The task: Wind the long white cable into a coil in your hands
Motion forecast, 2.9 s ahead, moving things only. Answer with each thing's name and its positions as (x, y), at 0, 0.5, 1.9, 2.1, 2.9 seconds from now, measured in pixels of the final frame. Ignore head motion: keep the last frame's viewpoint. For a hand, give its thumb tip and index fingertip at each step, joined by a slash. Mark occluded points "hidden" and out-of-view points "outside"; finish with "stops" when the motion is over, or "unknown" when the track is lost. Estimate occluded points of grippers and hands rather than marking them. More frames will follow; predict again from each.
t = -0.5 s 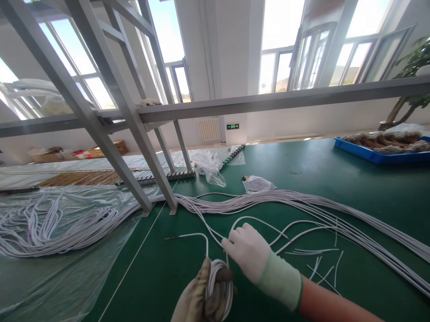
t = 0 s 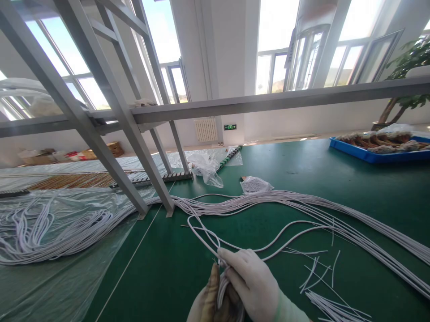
long white cable: (224, 288) (227, 298) (233, 294) (234, 293) (235, 301)
right hand: (232, 269)/(217, 253) (229, 279)/(221, 265) (231, 279)/(231, 284) (232, 276)/(233, 286) (246, 267)/(230, 285)

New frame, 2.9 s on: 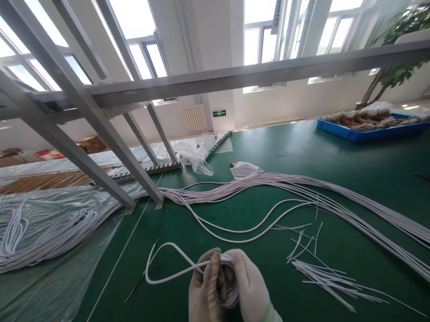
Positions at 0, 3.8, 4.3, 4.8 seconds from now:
long white cable: (226, 280) hidden outside outside
right hand: (235, 249)/(222, 266) (262, 302)/(254, 306) outside/(247, 279) outside/(240, 285)

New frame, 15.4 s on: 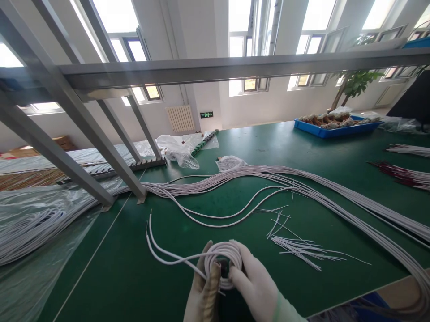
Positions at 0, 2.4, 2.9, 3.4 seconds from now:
long white cable: (223, 263) hidden hidden (224, 301)
white twist tie: hidden hidden (271, 230) (236, 272)
right hand: (231, 264)/(228, 243) (290, 232)/(291, 228) (276, 226)/(271, 225) (245, 267)/(237, 272)

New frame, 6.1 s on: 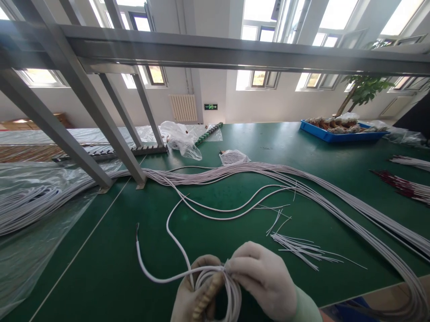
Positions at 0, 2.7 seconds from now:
white twist tie: (225, 268) (230, 261)
left hand: (222, 272)/(218, 266) (235, 269)/(223, 257)
right hand: (229, 270)/(223, 274) (234, 261)/(224, 252)

